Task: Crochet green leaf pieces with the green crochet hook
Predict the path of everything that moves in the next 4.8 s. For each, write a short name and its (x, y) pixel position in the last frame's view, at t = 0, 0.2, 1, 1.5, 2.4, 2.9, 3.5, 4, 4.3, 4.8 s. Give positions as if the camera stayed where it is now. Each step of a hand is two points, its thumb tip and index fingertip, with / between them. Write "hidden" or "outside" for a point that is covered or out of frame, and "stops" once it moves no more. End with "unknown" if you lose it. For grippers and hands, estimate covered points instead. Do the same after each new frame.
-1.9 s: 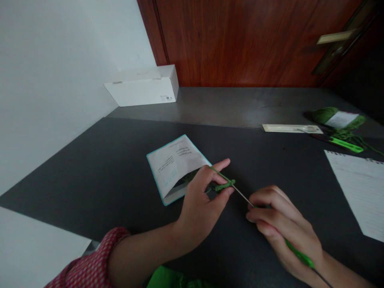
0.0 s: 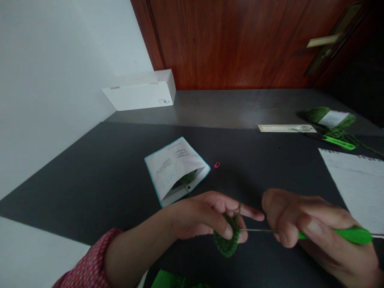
green-handled crochet hook: (321, 234) (319, 228) (285, 199) (280, 203) (303, 203) (277, 201) (294, 211) (276, 247) (266, 233) (320, 227)
green crocheted leaf piece: (227, 238) (227, 239) (230, 212) (230, 201) (234, 220) (231, 202) (226, 197) (225, 191) (232, 195) (235, 217)
left hand: (239, 246)/(266, 221) (240, 252)/(270, 229) (240, 214)/(250, 193) (241, 198)/(233, 169) (242, 218)/(247, 188) (242, 202)/(235, 175) (238, 199)/(230, 195) (231, 195)/(227, 195) (245, 203)/(238, 171) (245, 216)/(249, 185)
right hand: (306, 229)/(286, 255) (303, 219)/(288, 250) (273, 181)/(269, 209) (269, 188)/(257, 206) (289, 185)/(282, 212) (264, 185)/(254, 203) (276, 193)/(265, 212) (246, 227)/(241, 229) (239, 239)/(238, 232) (300, 206)/(283, 228)

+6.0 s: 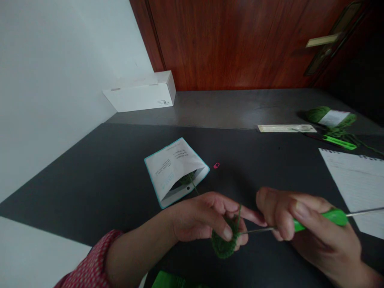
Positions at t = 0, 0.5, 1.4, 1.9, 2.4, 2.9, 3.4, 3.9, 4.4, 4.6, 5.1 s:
green-handled crochet hook: (313, 222) (304, 214) (294, 204) (295, 220) (275, 191) (286, 208) (298, 221) (297, 214) (294, 242) (300, 225) (273, 196)
green crocheted leaf piece: (225, 239) (222, 228) (230, 209) (224, 202) (229, 205) (229, 201) (229, 203) (227, 201) (225, 199) (225, 198) (230, 200)
left hand: (236, 247)/(267, 226) (230, 230)/(259, 214) (241, 207)/(243, 181) (234, 204)/(232, 205) (239, 205)/(236, 203) (239, 202)/(228, 171) (239, 206)/(216, 159) (236, 200)/(218, 160) (233, 197)/(216, 159) (232, 196)/(217, 158) (237, 199)/(217, 160)
right hand: (296, 206)/(287, 247) (287, 196)/(280, 232) (277, 183)/(269, 209) (269, 202)/(263, 223) (260, 174)/(261, 196) (274, 195)/(258, 212) (279, 213)/(262, 222) (278, 199)/(265, 217) (268, 232)/(254, 230) (271, 212)/(257, 221) (265, 177)/(259, 194)

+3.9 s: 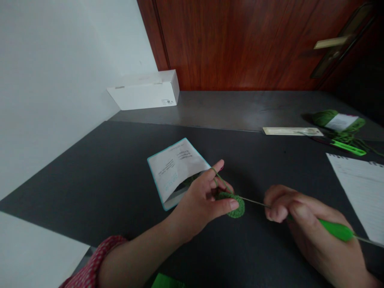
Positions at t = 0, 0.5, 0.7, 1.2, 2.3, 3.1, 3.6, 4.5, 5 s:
green-handled crochet hook: (312, 223) (310, 254) (316, 236) (284, 202) (312, 225) (285, 206) (293, 210) (299, 249) (275, 248)
green crocheted leaf piece: (233, 206) (231, 203) (231, 202) (236, 204) (231, 200) (238, 203) (238, 203) (228, 191) (234, 195)
left hand: (244, 205)/(224, 162) (240, 201)/(222, 161) (240, 201)/(222, 160) (245, 204)/(222, 162) (239, 197)/(217, 156) (244, 201)/(218, 163) (245, 201)/(221, 166) (230, 194)/(214, 153) (243, 199)/(220, 158)
right hand: (291, 206)/(276, 224) (280, 241)/(264, 238) (284, 220)/(267, 229) (275, 182)/(269, 200) (286, 223)/(268, 219) (280, 191)/(263, 201) (289, 200)/(267, 210) (268, 231)/(252, 231) (244, 230)/(241, 228)

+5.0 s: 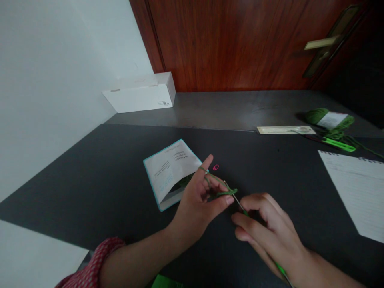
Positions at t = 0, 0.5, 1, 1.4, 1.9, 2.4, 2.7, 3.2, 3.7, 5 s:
green-handled crochet hook: (264, 244) (324, 267) (311, 224) (287, 205) (327, 233) (350, 258) (349, 258) (322, 234) (294, 210) (313, 261)
green crocheted leaf piece: (227, 194) (236, 220) (233, 221) (237, 231) (230, 244) (228, 253) (227, 255) (226, 252) (232, 232) (235, 227)
left hand: (234, 197)/(214, 158) (242, 218)/(233, 175) (238, 217)/(236, 179) (237, 224)/(245, 186) (241, 244)/(257, 207) (241, 256)/(271, 229) (242, 258)/(276, 238) (237, 256)/(274, 236) (240, 227)/(253, 197) (241, 225)/(238, 184)
right hand: (236, 228)/(233, 226) (299, 261)/(266, 245) (287, 209)/(273, 228) (272, 188)/(270, 216) (304, 222)/(288, 253) (315, 257)/(297, 281) (319, 261)/(298, 283) (299, 219)/(290, 263) (277, 190)/(275, 224) (303, 270)/(270, 253)

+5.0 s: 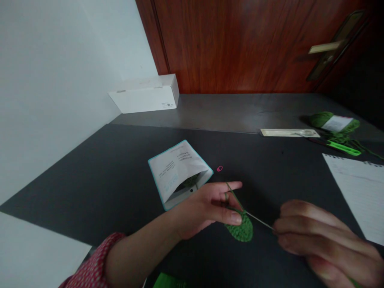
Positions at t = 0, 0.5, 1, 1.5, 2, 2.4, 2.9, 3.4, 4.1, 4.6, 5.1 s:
green-handled crochet hook: (321, 260) (287, 208) (299, 206) (292, 249) (301, 258) (316, 225) (293, 207) (303, 214) (318, 221) (334, 235) (324, 227)
green crocheted leaf piece: (240, 226) (241, 215) (239, 210) (229, 196) (241, 218) (240, 224) (238, 230) (236, 232) (234, 236) (235, 239) (240, 237)
left hand: (247, 224)/(243, 184) (250, 215)/(240, 178) (250, 212)/(237, 175) (239, 201)/(234, 196) (249, 220)/(244, 185) (247, 222)/(248, 190) (240, 226)/(256, 198) (237, 224)/(259, 200) (243, 229)/(261, 206) (244, 236)/(260, 208) (249, 232)/(258, 200)
right hand: (311, 268)/(277, 252) (276, 192)/(267, 213) (280, 187)/(272, 213) (260, 228)/(249, 229) (290, 269)/(262, 244) (301, 206)/(284, 230) (276, 187)/(276, 219) (287, 193)/(286, 229) (294, 203)/(282, 233) (311, 222)/(293, 253) (294, 207)/(287, 241)

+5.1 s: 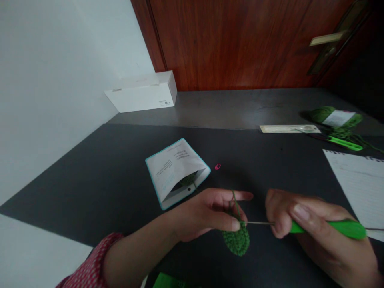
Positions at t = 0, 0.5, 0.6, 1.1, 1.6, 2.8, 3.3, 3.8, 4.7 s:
green-handled crochet hook: (322, 228) (285, 201) (286, 202) (349, 257) (339, 247) (283, 204) (275, 245) (312, 218) (295, 207)
green crocheted leaf piece: (236, 238) (241, 236) (239, 238) (231, 262) (229, 268) (234, 209) (237, 230) (235, 245) (236, 211)
left hand: (245, 232)/(255, 199) (245, 236)/(256, 199) (245, 237)/(257, 200) (238, 265)/(269, 231) (242, 277)/(280, 248) (244, 207)/(234, 203) (250, 229)/(249, 190) (241, 242)/(261, 213) (248, 217)/(237, 209)
right hand: (291, 207)/(283, 242) (265, 184)/(268, 212) (266, 185)/(270, 213) (324, 255)/(301, 281) (320, 240)/(302, 281) (269, 185)/(258, 207) (256, 272)/(247, 252) (294, 198)/(286, 229) (275, 188)/(269, 216)

